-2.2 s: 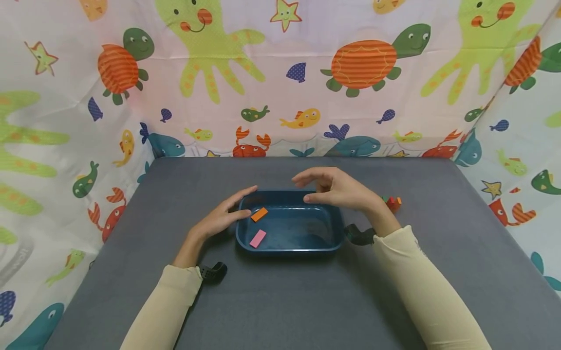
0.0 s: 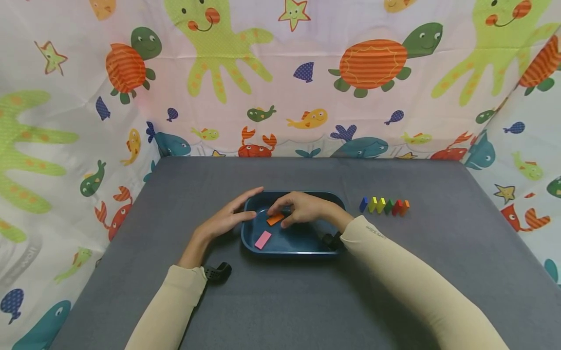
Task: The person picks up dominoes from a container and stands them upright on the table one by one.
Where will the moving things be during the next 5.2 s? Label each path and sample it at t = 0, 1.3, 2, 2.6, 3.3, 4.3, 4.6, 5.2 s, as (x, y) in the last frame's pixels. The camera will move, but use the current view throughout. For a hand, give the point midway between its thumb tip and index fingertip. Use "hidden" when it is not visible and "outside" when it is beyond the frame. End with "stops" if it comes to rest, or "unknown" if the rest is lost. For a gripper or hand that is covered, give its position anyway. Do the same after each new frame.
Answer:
orange domino: (275, 219) (275, 221) (275, 228) (281, 219) (337, 183) (418, 194) (416, 206) (415, 207)
right hand: (277, 219) (277, 221) (276, 228) (283, 220) (338, 186) (414, 196) (413, 208) (411, 210)

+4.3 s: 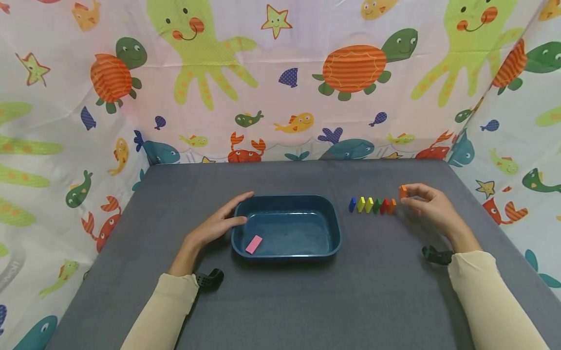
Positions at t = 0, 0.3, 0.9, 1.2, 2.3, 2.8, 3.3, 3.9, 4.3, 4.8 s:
orange domino: (402, 193) (402, 204) stops
right hand: (400, 195) (400, 206) (397, 208) (397, 208) (370, 187) (329, 193) (296, 208) (272, 215) (261, 225) (256, 233)

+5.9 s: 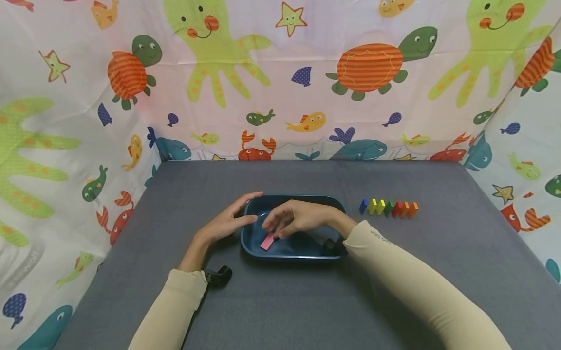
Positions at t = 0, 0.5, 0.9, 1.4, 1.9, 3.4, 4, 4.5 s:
pink domino: (267, 242) (269, 239) (277, 233) (278, 233) (277, 233) (278, 235) (282, 225) (305, 202)
right hand: (274, 232) (274, 233) (280, 226) (281, 224) (280, 228) (279, 236) (284, 225) (307, 205)

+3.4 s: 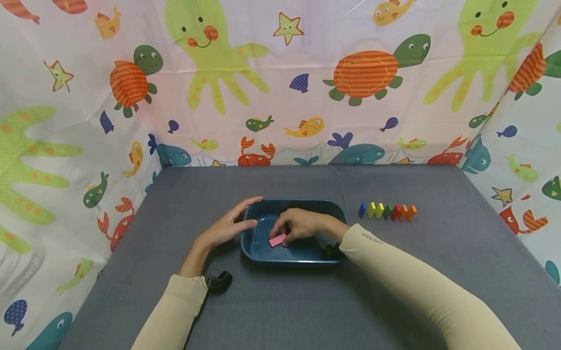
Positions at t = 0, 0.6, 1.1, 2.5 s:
pink domino: (278, 239) (281, 229) (304, 206) hidden
right hand: (278, 240) (283, 229) (306, 208) unknown

